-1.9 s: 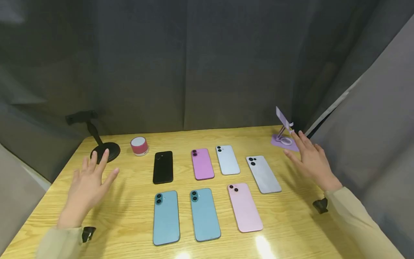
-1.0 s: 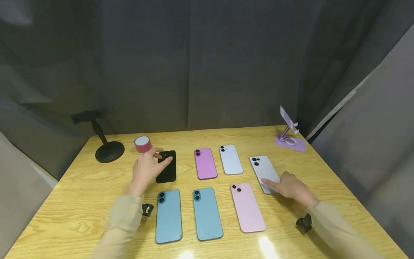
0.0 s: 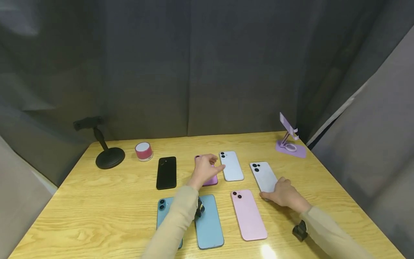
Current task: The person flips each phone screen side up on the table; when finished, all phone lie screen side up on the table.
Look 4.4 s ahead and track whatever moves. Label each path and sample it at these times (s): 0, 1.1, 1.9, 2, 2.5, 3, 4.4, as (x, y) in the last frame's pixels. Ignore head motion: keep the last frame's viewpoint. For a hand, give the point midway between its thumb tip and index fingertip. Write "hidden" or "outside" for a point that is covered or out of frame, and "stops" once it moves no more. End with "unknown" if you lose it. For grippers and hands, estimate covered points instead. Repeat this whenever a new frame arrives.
left hand: (227, 161) (255, 167) (259, 170) (259, 170) (262, 164) (264, 165) (259, 172)
right hand: (276, 188) (275, 189) (274, 187) (273, 186) (271, 187) (273, 188) (286, 186)

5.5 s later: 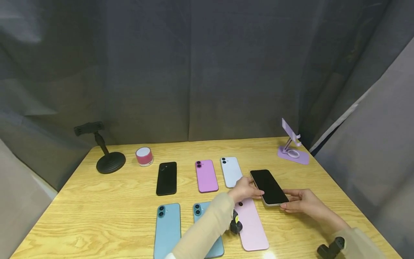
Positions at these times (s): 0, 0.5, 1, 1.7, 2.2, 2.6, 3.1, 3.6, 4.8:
left hand: (263, 184) (263, 186) (263, 186) (265, 189) (266, 192) (265, 192) (265, 193) (265, 193) (238, 169)
right hand: (286, 196) (283, 198) (282, 199) (281, 199) (282, 199) (282, 199) (282, 199) (282, 200) (246, 181)

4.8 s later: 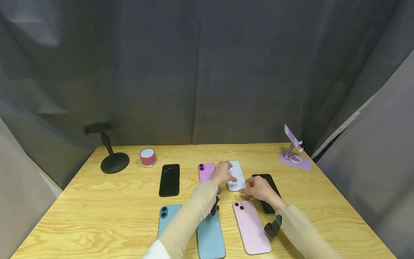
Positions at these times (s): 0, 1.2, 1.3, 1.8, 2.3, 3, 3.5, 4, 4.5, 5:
left hand: (240, 173) (233, 164) (233, 164) (229, 162) (228, 160) (229, 160) (231, 165) (232, 164) (232, 162) (235, 160)

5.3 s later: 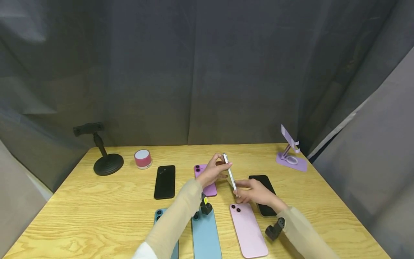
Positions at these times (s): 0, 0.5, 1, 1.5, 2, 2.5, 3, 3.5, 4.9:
left hand: (234, 162) (234, 159) (231, 161) (228, 168) (228, 170) (226, 172) (226, 172) (227, 175) (229, 178)
right hand: (239, 184) (240, 180) (242, 178) (247, 177) (246, 178) (244, 184) (242, 185) stops

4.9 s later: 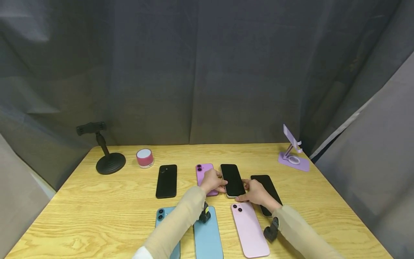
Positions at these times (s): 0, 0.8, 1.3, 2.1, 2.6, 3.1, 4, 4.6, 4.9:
left hand: (231, 177) (231, 177) (233, 180) (231, 179) (225, 176) (213, 169) (209, 166) (206, 164) (209, 162)
right hand: (244, 187) (245, 187) (245, 187) (245, 187) (245, 187) (226, 186) (216, 190) stops

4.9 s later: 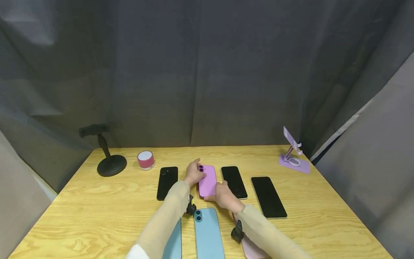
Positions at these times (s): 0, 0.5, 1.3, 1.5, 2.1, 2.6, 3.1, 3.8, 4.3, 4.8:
magenta-pink phone: (208, 181) (206, 183) (204, 180) (205, 179) (206, 176) (202, 173) (204, 174) (205, 176) (206, 180) (208, 182)
left hand: (210, 164) (205, 169) (210, 167) (212, 167) (212, 166) (210, 166) (210, 167) (204, 170) stops
right hand: (216, 192) (213, 190) (214, 187) (215, 187) (212, 185) (212, 179) (215, 178) (220, 176) (219, 183) (220, 187)

